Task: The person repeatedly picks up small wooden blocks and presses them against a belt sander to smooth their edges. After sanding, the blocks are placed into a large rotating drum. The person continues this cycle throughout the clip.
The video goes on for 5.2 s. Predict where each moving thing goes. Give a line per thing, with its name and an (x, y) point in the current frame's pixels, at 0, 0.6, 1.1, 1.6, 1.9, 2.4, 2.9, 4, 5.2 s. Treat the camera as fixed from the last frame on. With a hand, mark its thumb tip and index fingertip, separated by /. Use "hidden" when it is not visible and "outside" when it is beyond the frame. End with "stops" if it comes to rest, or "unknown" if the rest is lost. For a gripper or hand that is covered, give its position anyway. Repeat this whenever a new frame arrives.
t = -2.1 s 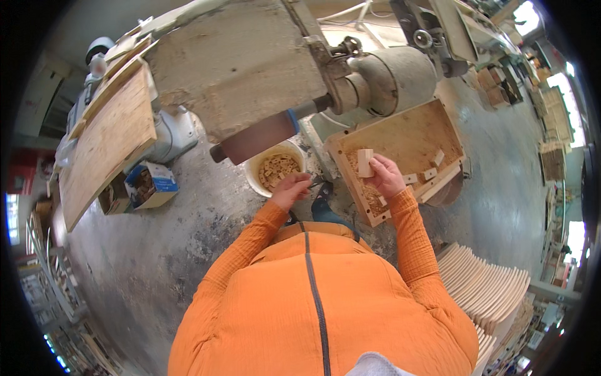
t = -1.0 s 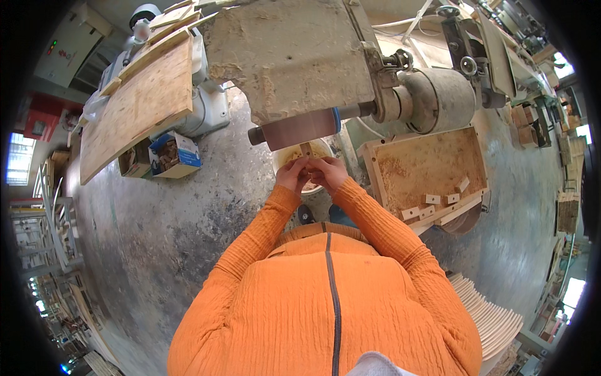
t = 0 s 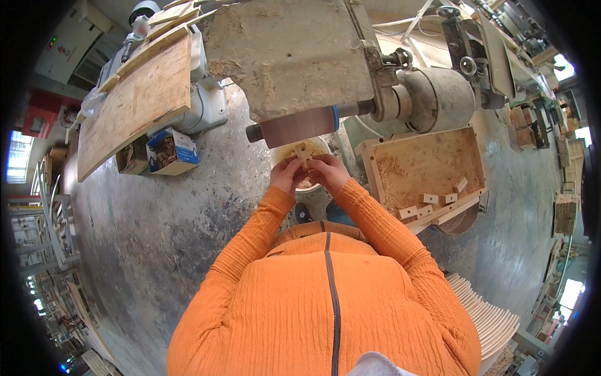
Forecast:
small drilled wooden block: (303, 154) (305, 151) (303, 153) (307, 155) (316, 178) (302, 154) (305, 153) (302, 159) hidden
left hand: (298, 158)/(302, 156) (298, 156)/(302, 151) (298, 158)/(302, 156) (300, 163)/(303, 156) (312, 179)/(312, 173) (298, 160)/(302, 158) (302, 164)/(303, 157) (300, 162)/(303, 157) (301, 167)/(300, 163)
right hand: (311, 160)/(309, 162) (309, 160)/(310, 158) (311, 161)/(309, 163) (313, 162)/(311, 160) (319, 170)/(316, 166) (308, 160)/(305, 167) (309, 162)/(311, 163) (305, 166)/(312, 159) (411, 213)/(407, 202)

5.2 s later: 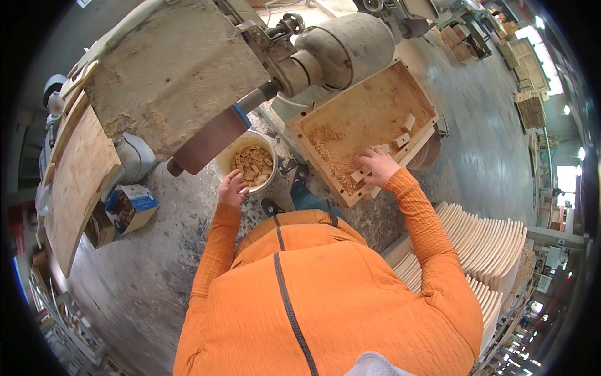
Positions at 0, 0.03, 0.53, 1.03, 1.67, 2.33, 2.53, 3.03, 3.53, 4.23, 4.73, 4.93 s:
small drilled wooden block: (360, 174) (359, 174) (287, 162) (230, 161) (235, 166) (224, 164) (228, 167) (225, 161) (241, 176) (225, 160) (229, 170) (228, 166)
left hand: (239, 174)/(238, 169) (242, 174)/(241, 169) (282, 169)/(284, 166) (233, 165)/(237, 161) (239, 171)/(242, 165) (229, 170)/(230, 165) (232, 174)/(233, 164) (226, 167)/(229, 163) (242, 182)/(238, 167) (226, 165)/(231, 161) (233, 172)/(237, 166) (230, 169)/(234, 165)
right hand: (366, 173)/(357, 163) (369, 175)/(360, 165) (293, 169)/(303, 160) (240, 165)/(241, 166) (243, 171)/(250, 161) (232, 163)/(235, 167) (239, 168)/(241, 165) (234, 164)/(235, 167) (247, 176)/(245, 166) (234, 159)/(236, 166) (239, 176)/(246, 166) (237, 170)/(241, 169)

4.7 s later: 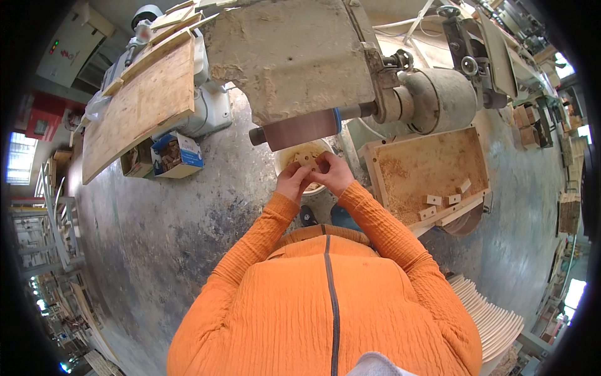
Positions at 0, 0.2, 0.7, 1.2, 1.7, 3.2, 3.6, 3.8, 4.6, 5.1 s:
small drilled wooden block: (434, 199) (434, 199) (434, 199) (434, 199) (434, 199) (305, 154) (302, 152) (308, 156) (305, 151) (309, 155)
right hand: (309, 170)/(318, 165) (311, 165)/(312, 165) (310, 165)/(312, 162) (310, 163)/(311, 167) (330, 170)/(330, 167) (311, 157)/(310, 165) (309, 158)/(308, 163) (313, 163)/(313, 166) (313, 152)/(307, 160) (316, 163)/(308, 169)

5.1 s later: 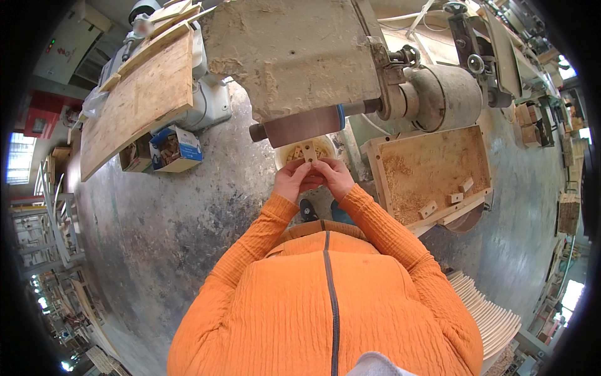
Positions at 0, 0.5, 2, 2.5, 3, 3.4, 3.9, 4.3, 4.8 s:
small drilled wooden block: (309, 152) (313, 155) (313, 172) (314, 177) (305, 149) (311, 159) (304, 149) (307, 153) (306, 156)
left hand: (306, 163)/(311, 163) (308, 165)/(311, 162) (300, 170)/(304, 164) (311, 179)/(311, 173) (301, 156)/(305, 153) (306, 163)/(309, 162) (299, 154)/(303, 155) (302, 163)/(306, 157) (300, 160)/(306, 159)
right hand: (316, 160)/(308, 166) (317, 164)/(313, 166) (319, 179)/(318, 178) (319, 166)/(318, 168) (311, 149)/(309, 156) (311, 167)/(319, 166) (309, 153)/(309, 160) (311, 162)/(315, 163) (311, 160)/(312, 167)

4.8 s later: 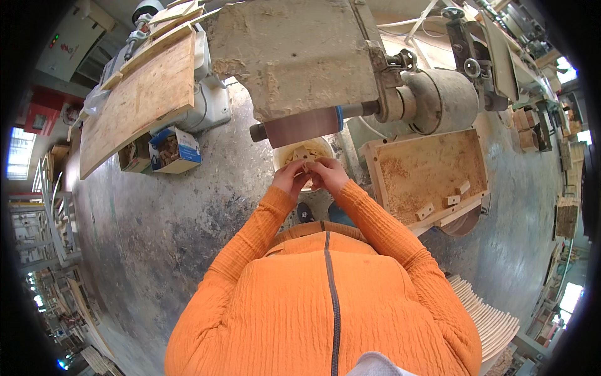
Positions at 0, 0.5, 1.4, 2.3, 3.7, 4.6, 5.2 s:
small drilled wooden block: (424, 211) (424, 211) (430, 199) (344, 183) (307, 148) (305, 149) (310, 161)
left hand: (299, 161)/(305, 160) (302, 163)/(306, 160) (341, 185)/(341, 183) (333, 183)/(333, 178) (302, 157)/(307, 156) (299, 154)/(305, 156) (308, 164)/(311, 163)
right hand: (309, 161)/(310, 168) (312, 165)/(310, 166) (425, 200)/(428, 189) (344, 192)/(344, 187) (311, 154)/(309, 162) (311, 152)/(310, 160) (314, 167)/(316, 163)

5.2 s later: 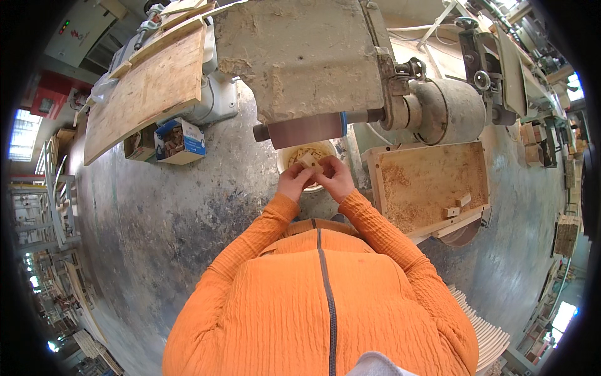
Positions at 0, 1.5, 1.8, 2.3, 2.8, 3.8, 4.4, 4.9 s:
small drilled wooden block: (311, 164) (308, 153) (308, 152) (308, 157) (306, 154) (301, 163) hidden hidden
small drilled wooden block: (464, 200) (464, 200) (464, 200) (464, 200) (464, 200) (464, 200) (464, 197) (414, 174)
left hand: (310, 167)/(313, 165) (305, 162)/(308, 161) (304, 159)/(306, 158) (302, 163)/(306, 161) (302, 161)/(305, 159) (307, 166)/(309, 161) (314, 183)/(309, 176) (353, 186)/(355, 177)
right hand: (315, 170)/(317, 165) (314, 160)/(310, 165) (313, 157)/(309, 161) (312, 169)/(315, 167) (310, 161)/(310, 164) (312, 163)/(310, 164) (463, 196)/(472, 202) (423, 180)/(410, 182)

